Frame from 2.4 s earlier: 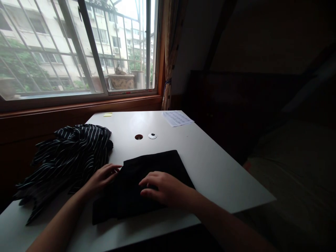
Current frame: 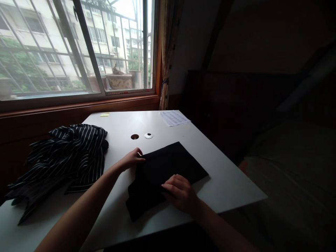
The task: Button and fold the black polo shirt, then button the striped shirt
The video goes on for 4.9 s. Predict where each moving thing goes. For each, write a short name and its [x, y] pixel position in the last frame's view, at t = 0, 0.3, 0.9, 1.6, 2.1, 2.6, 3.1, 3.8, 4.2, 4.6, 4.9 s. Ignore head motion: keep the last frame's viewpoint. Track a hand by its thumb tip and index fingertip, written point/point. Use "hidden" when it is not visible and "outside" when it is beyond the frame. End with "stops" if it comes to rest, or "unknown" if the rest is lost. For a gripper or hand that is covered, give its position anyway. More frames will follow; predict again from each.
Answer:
black polo shirt: [165, 174] [164, 172] [156, 182] [158, 181] [158, 181] [158, 182] [159, 178] [158, 181] stops
left hand: [146, 160]/[142, 156] [142, 153]/[140, 148] [125, 166]/[126, 160] [151, 207]/[158, 185] [158, 179]/[158, 165] [148, 180]/[148, 163] [170, 229]/[179, 201] [144, 180]/[149, 166] [131, 172]/[135, 161] [126, 168]/[130, 158] [124, 166]/[128, 158]
right hand: [165, 192]/[161, 188] [161, 192]/[158, 187] [133, 240]/[137, 224] [172, 170]/[172, 157] [159, 162]/[157, 152] [172, 151]/[172, 144] [173, 151]/[173, 144] [173, 151]/[173, 144] [179, 148]/[176, 145] [182, 152]/[188, 160] [184, 161]/[189, 161]

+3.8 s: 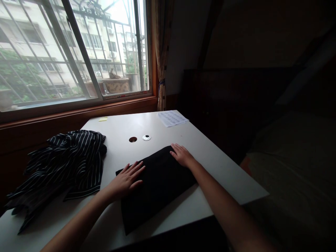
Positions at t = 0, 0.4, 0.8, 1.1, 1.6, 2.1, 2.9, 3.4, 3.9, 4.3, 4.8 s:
black polo shirt: [156, 183] [157, 184] [157, 185] [157, 184] [161, 176] [161, 173] [170, 166] [182, 164] [184, 166] [185, 166] [188, 162]
left hand: [142, 183]/[147, 168] [129, 176]/[133, 164] [124, 172]/[128, 162] [122, 170]/[126, 161] [125, 176]/[132, 169] [120, 168]/[123, 162] [120, 170]/[125, 165] [122, 171]/[128, 166] [123, 172]/[128, 170] stops
right hand: [171, 152]/[171, 145] [177, 149]/[174, 146] [180, 152]/[186, 160] [183, 161]/[187, 161] [180, 149]/[181, 149] [159, 140]/[158, 138] [146, 182]/[146, 174] [175, 179]/[167, 165] [162, 170]/[161, 156] [157, 172]/[158, 160] [162, 165]/[163, 156]

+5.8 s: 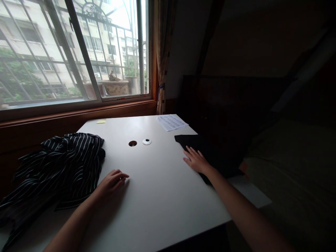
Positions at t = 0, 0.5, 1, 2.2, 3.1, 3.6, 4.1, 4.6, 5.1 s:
black polo shirt: [208, 157] [208, 157] [205, 152] [204, 150] [212, 156] stops
left hand: [124, 179]/[129, 178] [125, 180]/[130, 179] [125, 180]/[130, 179] [126, 179]/[131, 179] [125, 180]/[130, 179] [126, 180]/[131, 179] [126, 180]/[131, 179] [126, 180]/[131, 179] [103, 165]/[104, 156]
right hand: [184, 158]/[183, 151] [185, 157]/[182, 150] [180, 144]/[179, 143] [171, 144]/[172, 139] [173, 158]/[171, 149] [187, 164]/[188, 154] [184, 168]/[185, 157] [183, 162]/[185, 151] [183, 160]/[183, 153]

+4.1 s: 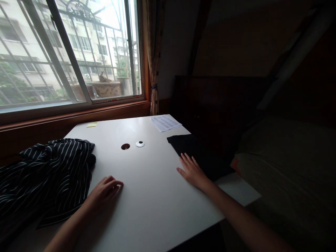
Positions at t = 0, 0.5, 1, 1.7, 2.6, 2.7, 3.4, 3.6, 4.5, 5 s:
black shirt with white stripes: [48, 179] [48, 179] [49, 176] [65, 186] [141, 196] [147, 195] [152, 184] [150, 181] [138, 169] [137, 166]
left hand: [118, 187]/[123, 184] [118, 186]/[123, 185] [91, 173]/[93, 163] [113, 182]/[113, 185] [109, 186]/[111, 174] [102, 187]/[103, 174] [97, 187]/[100, 184] [90, 179]/[91, 179] [79, 171]/[72, 161] [96, 217]/[114, 194]
right hand: [178, 169]/[179, 157] [176, 163]/[178, 152] [176, 160]/[177, 153] [177, 160]/[175, 156] [168, 164]/[164, 158] [175, 157]/[172, 153] [147, 227]/[134, 206] [152, 214]/[146, 208] [191, 147]/[191, 145] [175, 194]/[166, 186]

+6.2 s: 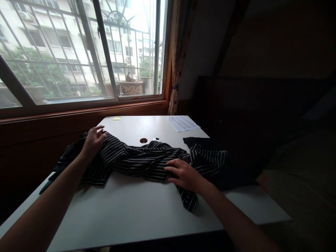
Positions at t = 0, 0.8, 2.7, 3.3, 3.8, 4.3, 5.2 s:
black shirt with white stripes: [152, 161] [159, 152] [163, 161] [167, 156] [184, 164] [184, 160] [166, 167]
left hand: [107, 133]/[105, 128] [120, 152]/[124, 148] [118, 137]/[120, 135] [134, 138]/[137, 130] [153, 169]/[164, 166] [140, 145]/[141, 146] [140, 134]/[141, 136]
right hand: [173, 175]/[168, 167] [193, 137]/[189, 136] [212, 136]/[212, 129] [188, 137]/[184, 136] [227, 145]/[226, 143] [223, 145]/[221, 142] [162, 155]/[162, 135]

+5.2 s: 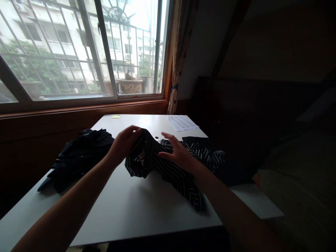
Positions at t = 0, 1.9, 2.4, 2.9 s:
black shirt with white stripes: [168, 165] [150, 164] [152, 162] [153, 160]
right hand: [163, 153]/[163, 134] [215, 147]/[209, 142] unknown

